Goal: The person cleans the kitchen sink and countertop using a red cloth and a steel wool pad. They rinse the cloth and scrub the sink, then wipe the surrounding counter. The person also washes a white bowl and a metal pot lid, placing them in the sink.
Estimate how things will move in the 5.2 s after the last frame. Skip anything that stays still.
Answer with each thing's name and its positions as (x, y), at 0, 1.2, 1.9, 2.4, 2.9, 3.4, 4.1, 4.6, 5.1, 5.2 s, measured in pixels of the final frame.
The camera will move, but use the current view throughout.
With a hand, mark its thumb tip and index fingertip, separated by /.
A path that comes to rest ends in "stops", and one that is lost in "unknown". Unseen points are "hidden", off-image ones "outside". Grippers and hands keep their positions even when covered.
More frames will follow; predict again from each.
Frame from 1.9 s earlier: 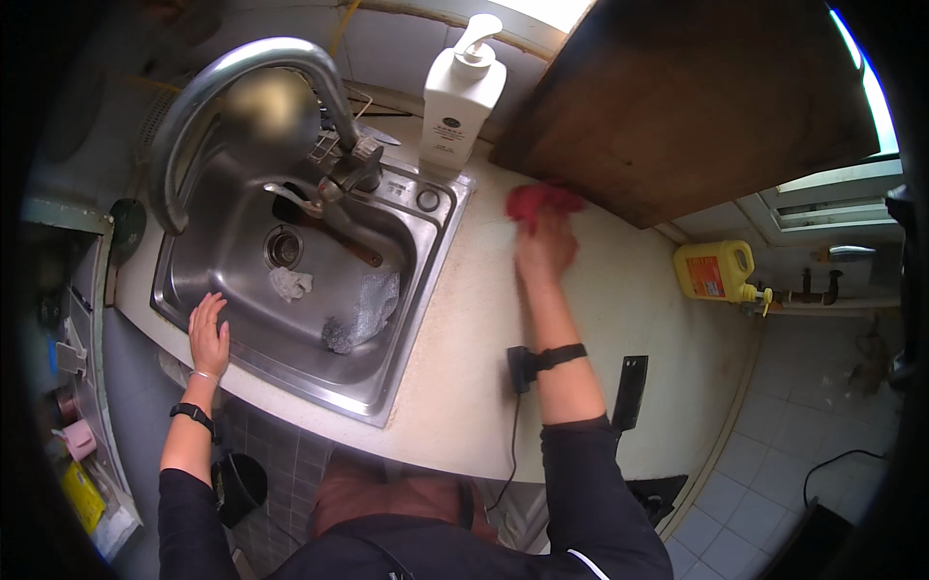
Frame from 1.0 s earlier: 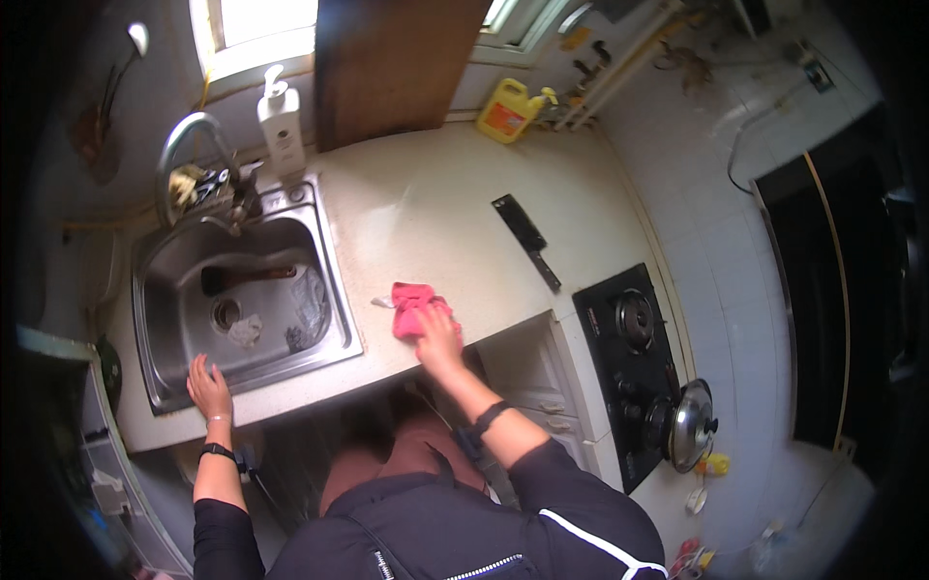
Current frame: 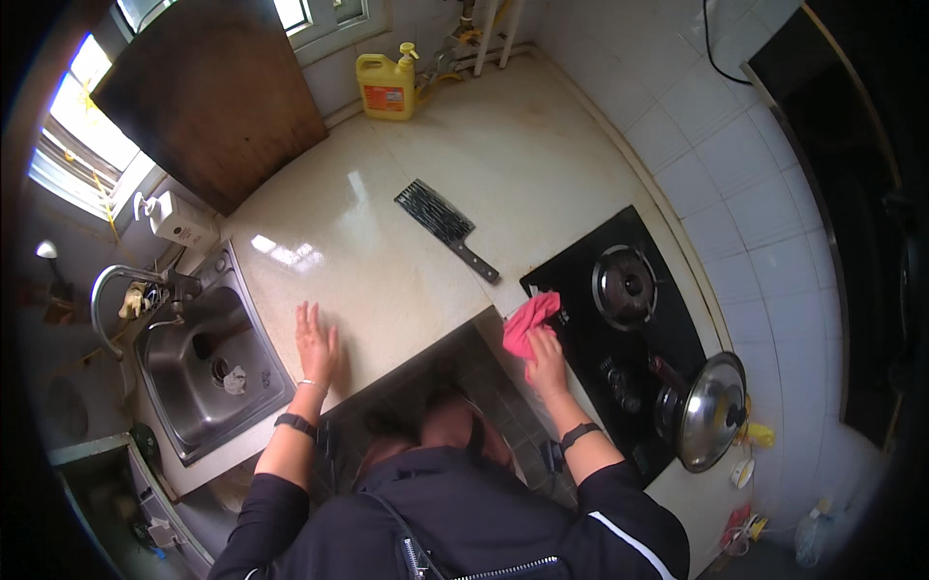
red cloth: (528, 322) (430, 210) (440, 281) (295, 330) (284, 398) (228, 445) (284, 408) (234, 427) (416, 313) (378, 335)
black cleaver: (444, 228) (426, 154) stops
left hand: (331, 329)/(313, 304) (357, 317)/(339, 294) (327, 349)/(300, 331) (242, 479)/(223, 485) (281, 509)/(269, 517) (312, 518)/(315, 523) (328, 530)/(328, 532) (321, 545)/(318, 544) (303, 519)/(295, 516) (298, 511)/(286, 507)
right hand: (530, 354)/(529, 327) (425, 210)/(425, 182) (436, 278)/(433, 245) (287, 323)/(274, 310) (301, 407)/(271, 400) (224, 452)/(203, 450) (289, 406)/(263, 410) (252, 425)/(232, 426) (415, 327)/(410, 305) (384, 356)/(377, 337)

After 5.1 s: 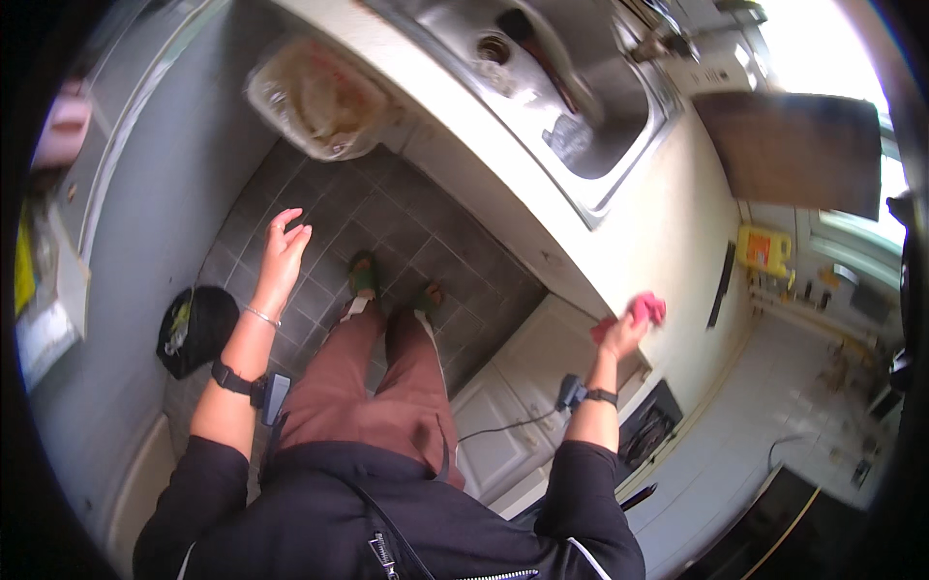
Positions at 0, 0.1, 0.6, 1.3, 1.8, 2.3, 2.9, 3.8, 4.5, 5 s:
red cloth: (639, 312) (624, 286) (591, 283) (621, 390) (672, 362) (672, 324) (677, 144) (605, 106) (587, 345) (522, 510)
left hand: (305, 228)/(296, 208) (329, 220)/(318, 194) (449, 201)/(454, 159) (591, 184)/(605, 152) (594, 191)/(613, 165) (596, 208)/(612, 175) (608, 224)/(618, 183) (480, 72)/(484, 28) (462, 46)/(467, 28) (505, 515)/(581, 475)
right hand: (627, 314)/(640, 302) (603, 295)/(617, 282) (595, 306)/(614, 290) (603, 389)/(629, 383) (673, 371)/(682, 370) (659, 327)/(676, 321) (665, 146)/(676, 136) (612, 118)/(621, 110) (610, 336)/(593, 329) (548, 525)/(541, 499)

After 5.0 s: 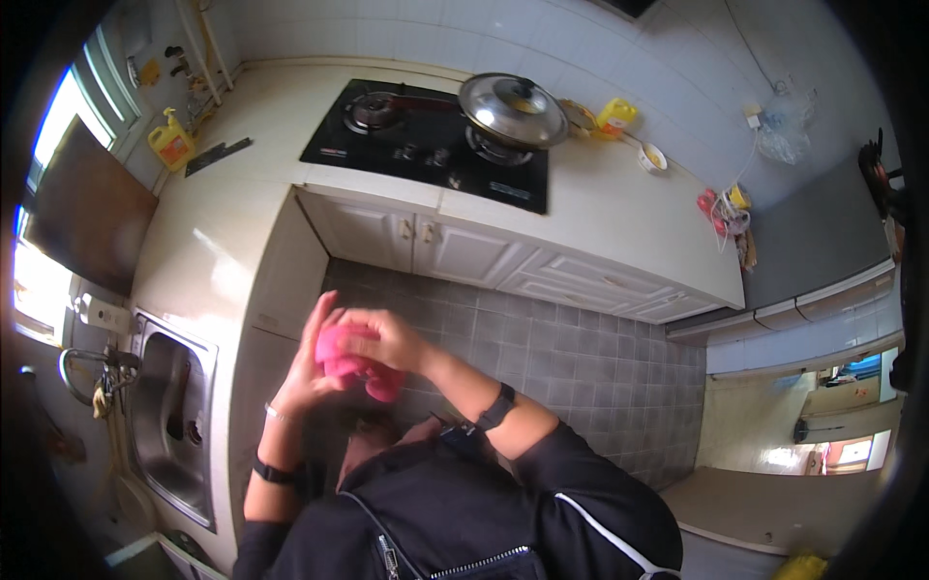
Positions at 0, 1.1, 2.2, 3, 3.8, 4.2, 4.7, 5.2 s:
red cloth: (353, 358) (633, 260) (570, 193) (614, 244) (698, 269) (695, 264) (638, 228) (557, 238)
left hand: (347, 386)/(320, 300) (553, 267)/(550, 231) (536, 278)/(525, 233) (525, 277)/(524, 234) (559, 276)/(520, 243) (571, 277)/(527, 246) (578, 282)/(549, 250) (517, 361)/(492, 362)
right hand: (341, 342)/(341, 341) (632, 254)/(649, 255) (556, 200)/(552, 196) (603, 247)/(600, 235) (689, 281)/(697, 266) (685, 275)/(691, 259) (625, 237)/(620, 223) (550, 250)/(535, 237)

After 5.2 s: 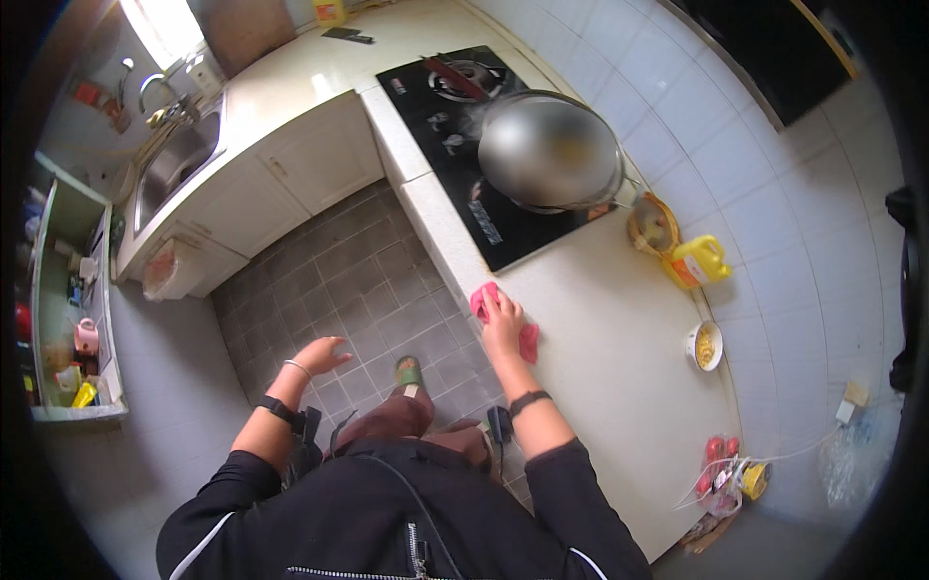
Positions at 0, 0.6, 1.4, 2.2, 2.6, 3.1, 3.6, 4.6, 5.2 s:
red cloth: (493, 309) (577, 346) (596, 358) stops
metal pot lid with black knob: (550, 151) (550, 151) (551, 151) (671, 306) (607, 358) (597, 352) (596, 343) stops
left hand: (352, 359)/(345, 340) (316, 329)/(308, 317) (329, 215)/(325, 205) (369, 140)/(372, 134) (392, 149)/(392, 142) (430, 164)/(426, 152) (459, 163)/(442, 150) (377, 124)/(368, 131) (183, 255)/(185, 264)
right hand: (492, 319)/(486, 292) (574, 365)/(579, 338) (574, 131)/(590, 121) (700, 327)/(721, 318) (622, 368)/(642, 363) (611, 363)/(636, 361) (566, 420)/(584, 421) (561, 314)/(566, 304) (353, 183)/(352, 172)

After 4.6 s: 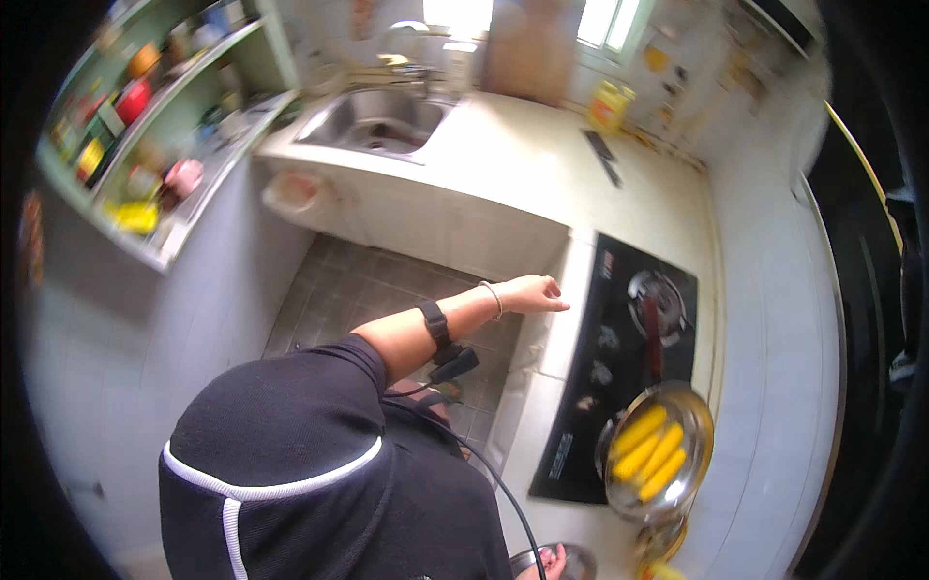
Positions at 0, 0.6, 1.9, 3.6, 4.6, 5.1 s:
white dish rack drawer: hidden hidden hidden (358, 546) (362, 545) (411, 557)
white bowl: hidden hidden hidden (390, 560) outside outside
left hand: (566, 310)/(552, 296) (317, 231)/(313, 232) (477, 320)/(478, 315) (381, 441)/(383, 440) (382, 449)/(392, 435) (442, 468)/(437, 463)
right hand: (544, 550)/(555, 545) (503, 353)/(511, 339) (435, 559)/(440, 560) (348, 540)/(358, 536) outside outside

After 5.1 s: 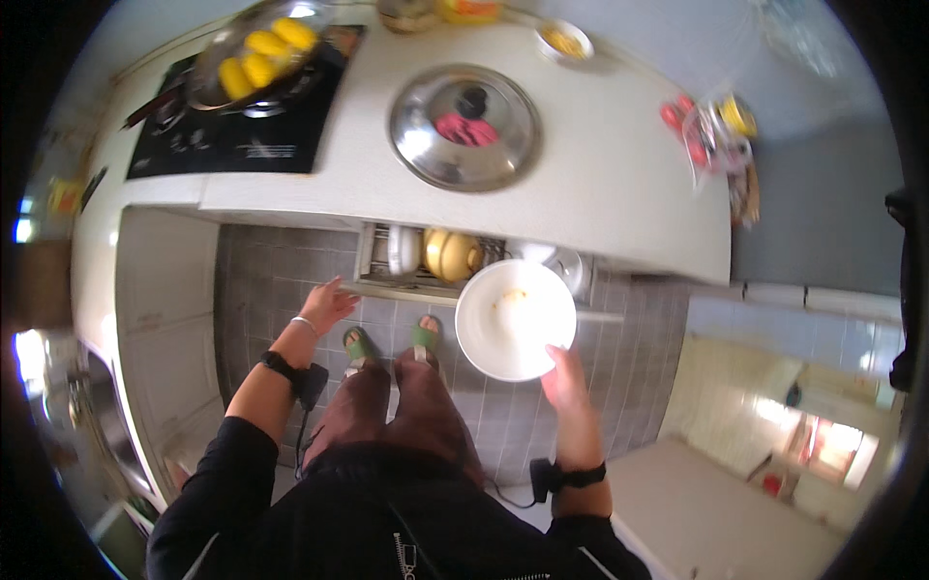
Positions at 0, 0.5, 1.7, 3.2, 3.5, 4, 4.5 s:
white dish rack drawer: (450, 299) (443, 322) hidden hidden hidden hidden hidden
white bowl: (515, 319) (358, 272) (101, 429) (106, 409) (107, 406) (104, 408) (112, 411)
left hand: (340, 281)/(345, 287) (180, 334)/(198, 303) (106, 443)/(112, 440) (112, 423)/(117, 426) (109, 420)/(118, 418) (105, 409)/(107, 421) (114, 422)/(123, 419)
right hand: (545, 350)/(552, 314) (394, 288)/(381, 261) (86, 386)/(80, 383) (115, 424)/(115, 422) (116, 413)/(114, 406) (114, 413)/(114, 413) (119, 411)/(120, 413)

